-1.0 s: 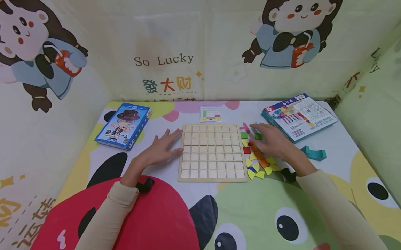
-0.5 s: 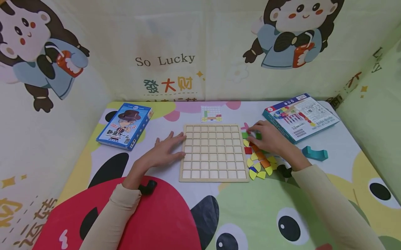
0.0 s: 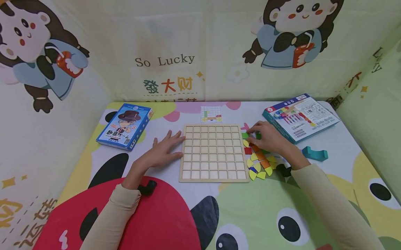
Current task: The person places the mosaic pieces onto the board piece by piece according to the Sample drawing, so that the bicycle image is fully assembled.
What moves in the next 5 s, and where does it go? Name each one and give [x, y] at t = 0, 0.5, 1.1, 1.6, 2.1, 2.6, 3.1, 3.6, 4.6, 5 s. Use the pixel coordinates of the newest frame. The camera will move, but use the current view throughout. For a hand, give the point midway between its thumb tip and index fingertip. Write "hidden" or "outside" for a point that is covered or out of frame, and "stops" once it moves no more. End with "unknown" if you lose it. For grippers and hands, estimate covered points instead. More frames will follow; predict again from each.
green square tile: [245, 136] [245, 136] [245, 135] [245, 135] [246, 133] [242, 132] [233, 134] [227, 134] [208, 137] [202, 139]
right hand: [248, 137] [248, 137] [248, 137] [249, 136] [250, 135] [245, 135] [236, 137] [229, 136] [209, 140] [203, 141]

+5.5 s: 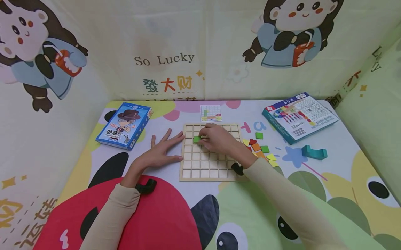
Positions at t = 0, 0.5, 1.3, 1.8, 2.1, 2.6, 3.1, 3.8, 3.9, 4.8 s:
right hand: [198, 142] [197, 143] [198, 142] [210, 138] [222, 135] [242, 134] [257, 134] [263, 138] stops

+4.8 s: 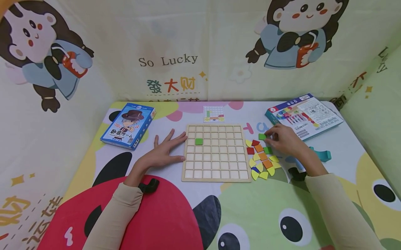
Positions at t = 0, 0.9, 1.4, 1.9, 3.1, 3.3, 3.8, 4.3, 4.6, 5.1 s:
green square tile: [262, 137] [260, 136] [251, 138] [238, 142] [212, 147] [209, 147] [203, 148] [200, 148] stops
right hand: [266, 139] [265, 139] [255, 141] [242, 145] [215, 150] [211, 150] [204, 150] [201, 151] stops

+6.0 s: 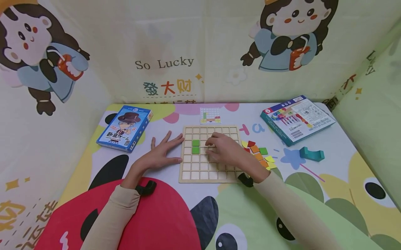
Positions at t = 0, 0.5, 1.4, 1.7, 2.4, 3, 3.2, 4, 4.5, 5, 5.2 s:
right hand: [205, 151] [224, 151] [259, 159] [267, 165] [271, 169] stops

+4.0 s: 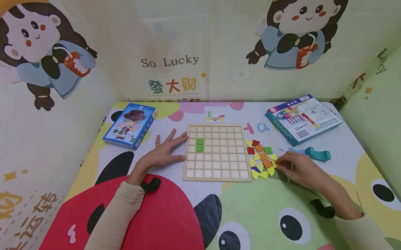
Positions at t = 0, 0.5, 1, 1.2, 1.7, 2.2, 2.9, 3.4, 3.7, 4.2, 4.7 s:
yellow mosaic piece: [276, 165] [276, 165] [275, 164] [276, 164] [271, 159] [252, 152] [235, 145] [225, 143] [220, 141] [211, 139] [207, 140]
right hand: [279, 170] [277, 169] [277, 169] [277, 168] [272, 164] [253, 156] [235, 149] [225, 146] [220, 144] [211, 142] [206, 143]

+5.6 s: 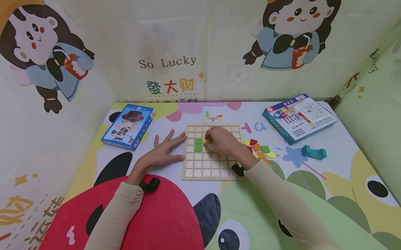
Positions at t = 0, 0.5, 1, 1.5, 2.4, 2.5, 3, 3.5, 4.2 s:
right hand: [204, 144] [204, 144] [211, 140] [233, 141] [264, 148] [265, 149] [265, 151] [265, 148] [266, 147]

